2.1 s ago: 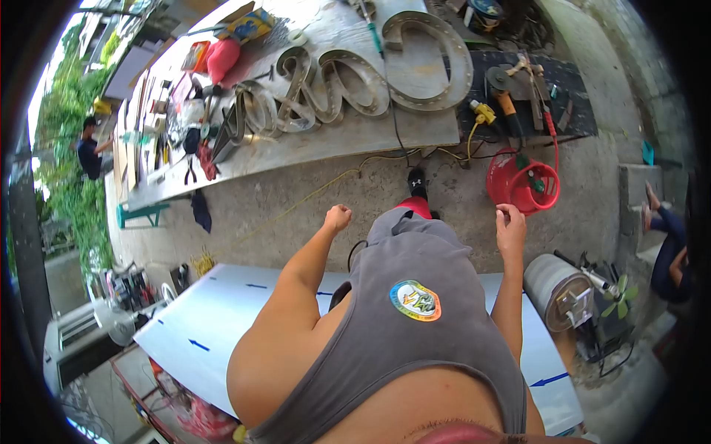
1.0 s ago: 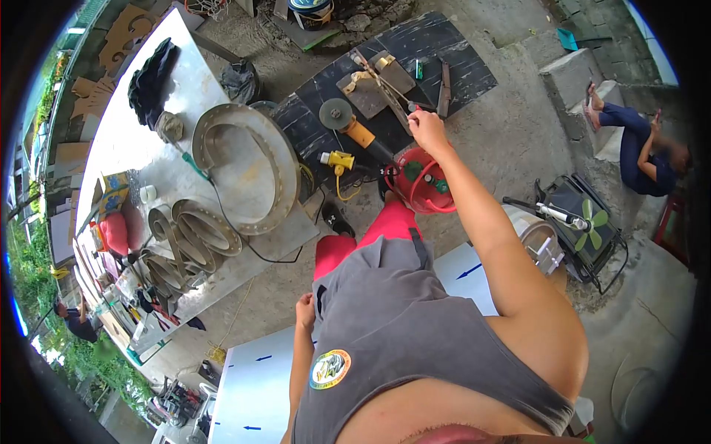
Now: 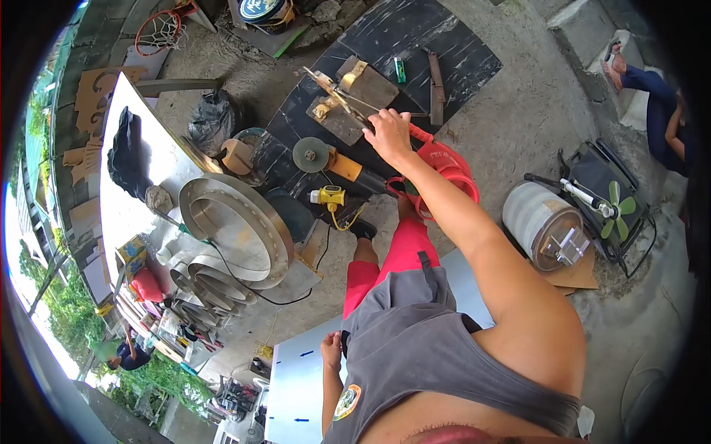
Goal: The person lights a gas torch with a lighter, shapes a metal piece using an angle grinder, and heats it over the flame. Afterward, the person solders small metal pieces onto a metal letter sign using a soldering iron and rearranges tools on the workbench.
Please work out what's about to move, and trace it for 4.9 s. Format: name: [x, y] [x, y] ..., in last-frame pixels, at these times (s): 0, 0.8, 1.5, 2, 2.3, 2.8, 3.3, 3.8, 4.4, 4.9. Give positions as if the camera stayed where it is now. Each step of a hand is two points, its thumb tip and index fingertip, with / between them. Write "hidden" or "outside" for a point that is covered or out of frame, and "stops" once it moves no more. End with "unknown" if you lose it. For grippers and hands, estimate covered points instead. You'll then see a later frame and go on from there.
green lighter: [400, 70] [400, 70] [400, 70] [400, 70] [400, 70] [400, 70] [392, 54] [334, 59] [337, 56] [400, 74]
soldering iron with light wooden handle: [350, 108] [461, 75] [464, 70] stops
left hand: [338, 332]/[341, 333] [332, 327]/[335, 327] [320, 321]/[324, 322] [324, 317]/[328, 318] [327, 318]/[331, 318] [332, 318]/[335, 318] [339, 323]/[342, 323] [344, 325]/[348, 325] [346, 325]/[350, 325] [340, 322]/[345, 322]
right hand: [367, 130]/[374, 124] [466, 69]/[471, 70] [443, 190]/[450, 203] [444, 186]/[443, 196] [442, 203]/[452, 189] [422, 134]/[422, 131] [385, 59]/[391, 50] [319, 58]/[339, 63] [323, 45]/[336, 57] [411, 70]/[420, 61]

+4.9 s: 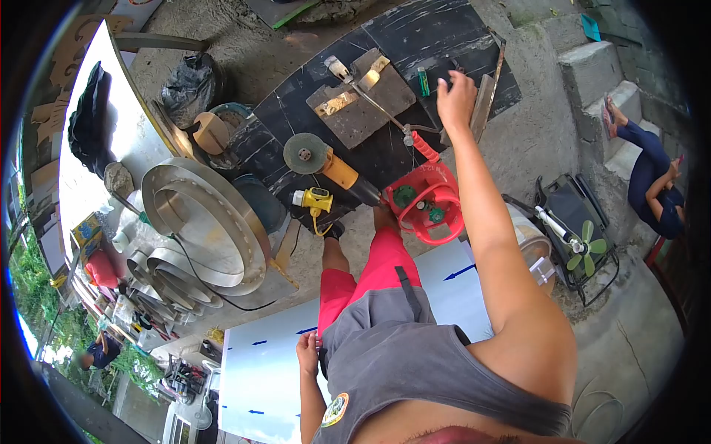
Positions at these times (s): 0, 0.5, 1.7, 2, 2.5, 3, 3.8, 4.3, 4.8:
orange and black angle grinder: [338, 170] [338, 170] [338, 170] [338, 170] [338, 170] [338, 170] [335, 166] [335, 202] [382, 356]
soldering iron with dark wooden handle: [454, 69] [462, 93] [346, 153] [336, 189] [333, 206] [277, 308] [269, 343] [284, 340] outside
left hand: [313, 333]/[317, 333] [310, 333]/[313, 331] [315, 337]/[318, 334] [316, 336]/[319, 333] [316, 336]/[319, 334] [302, 327]/[300, 315] [303, 326]/[303, 316] [336, 300]/[322, 288] [372, 379]/[354, 360]
right hand: [438, 82]/[450, 75] [449, 106]/[467, 104] [382, 131]/[356, 121] [393, 149]/[345, 146] [400, 157]/[352, 151] [315, 284]/[314, 260] [334, 183]/[345, 158] [325, 233]/[340, 207] [407, 348]/[365, 312]

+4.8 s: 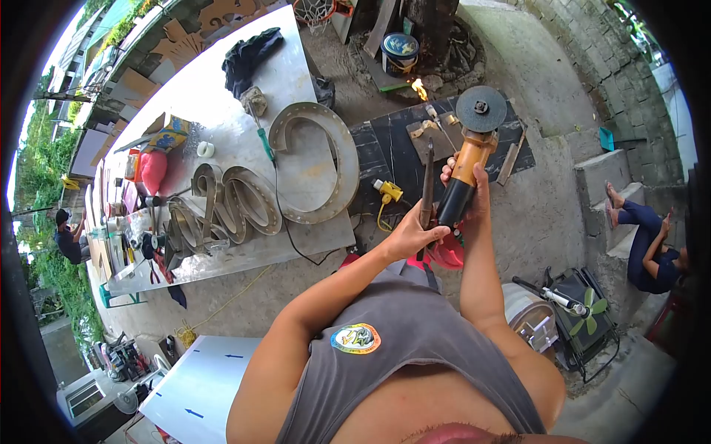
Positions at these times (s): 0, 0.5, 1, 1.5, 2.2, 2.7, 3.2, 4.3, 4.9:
orange and black angle grinder: [471, 159] [479, 161] [479, 158] [457, 142] [434, 139] [443, 145] [444, 150] stops
soldering iron with dark wooden handle: [428, 194] [416, 186] [418, 178] [345, 156] [352, 151] [362, 151] [359, 157] stops
left hand: [448, 229]/[435, 216] [438, 221]/[422, 205] [434, 208]/[426, 199] [353, 168]/[360, 161] [356, 165]/[361, 159] [365, 167]/[369, 161] [362, 174]/[367, 167] [363, 175]/[372, 171] [367, 175]/[373, 172]
right hand: [481, 166]/[458, 155] [473, 159]/[471, 144] [472, 150]/[471, 142] [443, 161]/[462, 142] [427, 162]/[444, 138] [434, 166]/[453, 144] [437, 174]/[455, 150] stops

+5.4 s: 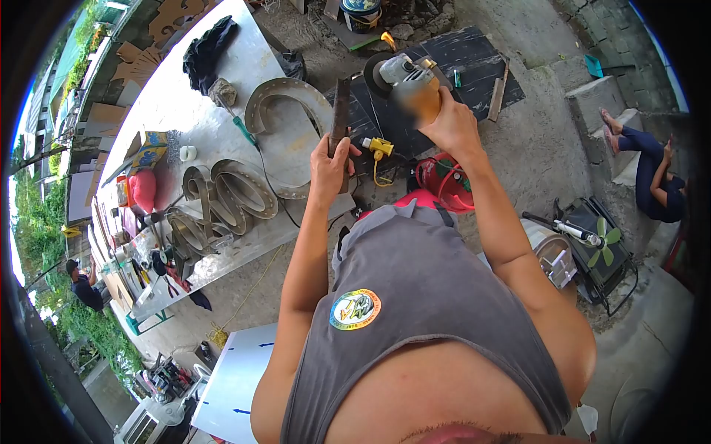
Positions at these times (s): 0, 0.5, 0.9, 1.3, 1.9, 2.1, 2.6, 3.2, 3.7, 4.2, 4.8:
orange and black angle grinder: [420, 97] [421, 96] [423, 97] [424, 97] [431, 100] [432, 101] [433, 103] [433, 104] [435, 99] [413, 107] [417, 110]
soldering iron with dark wooden handle: [340, 122] [345, 124] [345, 124] [342, 124] [337, 130] [341, 130] [338, 130] [337, 131] [334, 129] [343, 141] [348, 143]
left hand: [346, 137]/[351, 131] [350, 141]/[352, 134] [350, 141]/[353, 134] [348, 142]/[351, 135] [342, 148]/[350, 140] [344, 148]/[352, 141] [341, 149]/[351, 142] [340, 148]/[353, 140] [326, 161]/[317, 130] [327, 166]/[329, 138] [327, 167]/[334, 138]
right hand: [424, 121]/[436, 93] [424, 124]/[438, 92] [426, 123]/[439, 92] [429, 124]/[442, 95] [430, 128]/[442, 99] [430, 129]/[442, 99] [429, 130]/[441, 100] [429, 132]/[442, 100] [436, 128]/[449, 99] [428, 133]/[431, 102] [434, 139]/[437, 105]

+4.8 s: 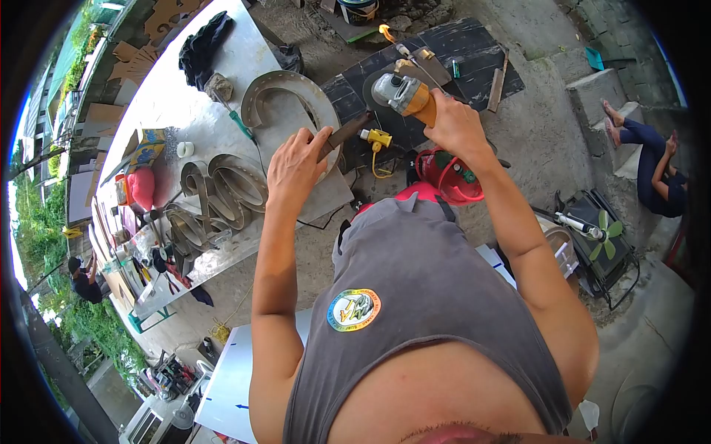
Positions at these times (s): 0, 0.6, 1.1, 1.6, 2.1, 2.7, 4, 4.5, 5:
orange and black angle grinder: [414, 99] [425, 93] stops
right hand: [432, 129]/[434, 94] [439, 123]/[444, 91] [438, 127]/[444, 93] [440, 127]/[446, 92] [444, 125]/[451, 92] [442, 127]/[447, 93] stops

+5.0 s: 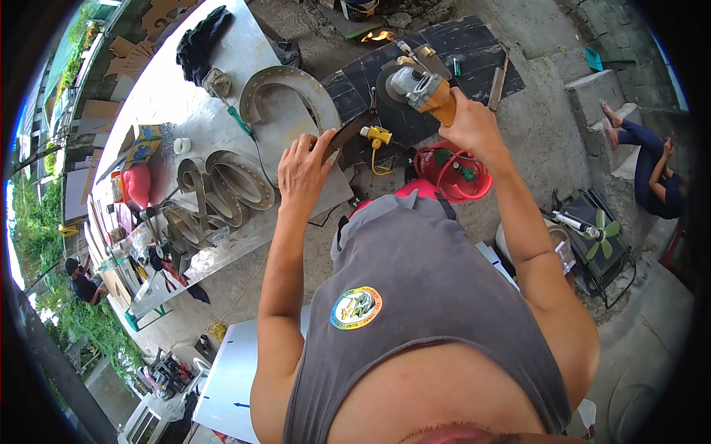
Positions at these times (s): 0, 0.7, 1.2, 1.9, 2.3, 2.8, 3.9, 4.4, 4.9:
orange and black angle grinder: [432, 95] [430, 109] [428, 113] [434, 110] [432, 93] [416, 94] [399, 107] [386, 107] [385, 107]
soldering iron with dark wooden handle: [348, 131] [349, 126] [359, 124] [358, 149] [391, 136] [387, 137] [336, 158] stops
left hand: [324, 160]/[333, 130] [345, 136]/[357, 131] [357, 133]/[367, 127] [354, 147]/[365, 149] [387, 138]/[398, 143] [385, 139]/[394, 142] [330, 161]/[342, 154] [335, 159]/[350, 148] [336, 159]/[351, 151]
right hand: [446, 129]/[451, 94] [423, 132]/[423, 119] [419, 134]/[418, 120] [423, 127]/[424, 118] [420, 98]/[418, 96] [405, 98]/[404, 98] [395, 103]/[389, 112] [385, 103]/[377, 113] [387, 101]/[377, 113]

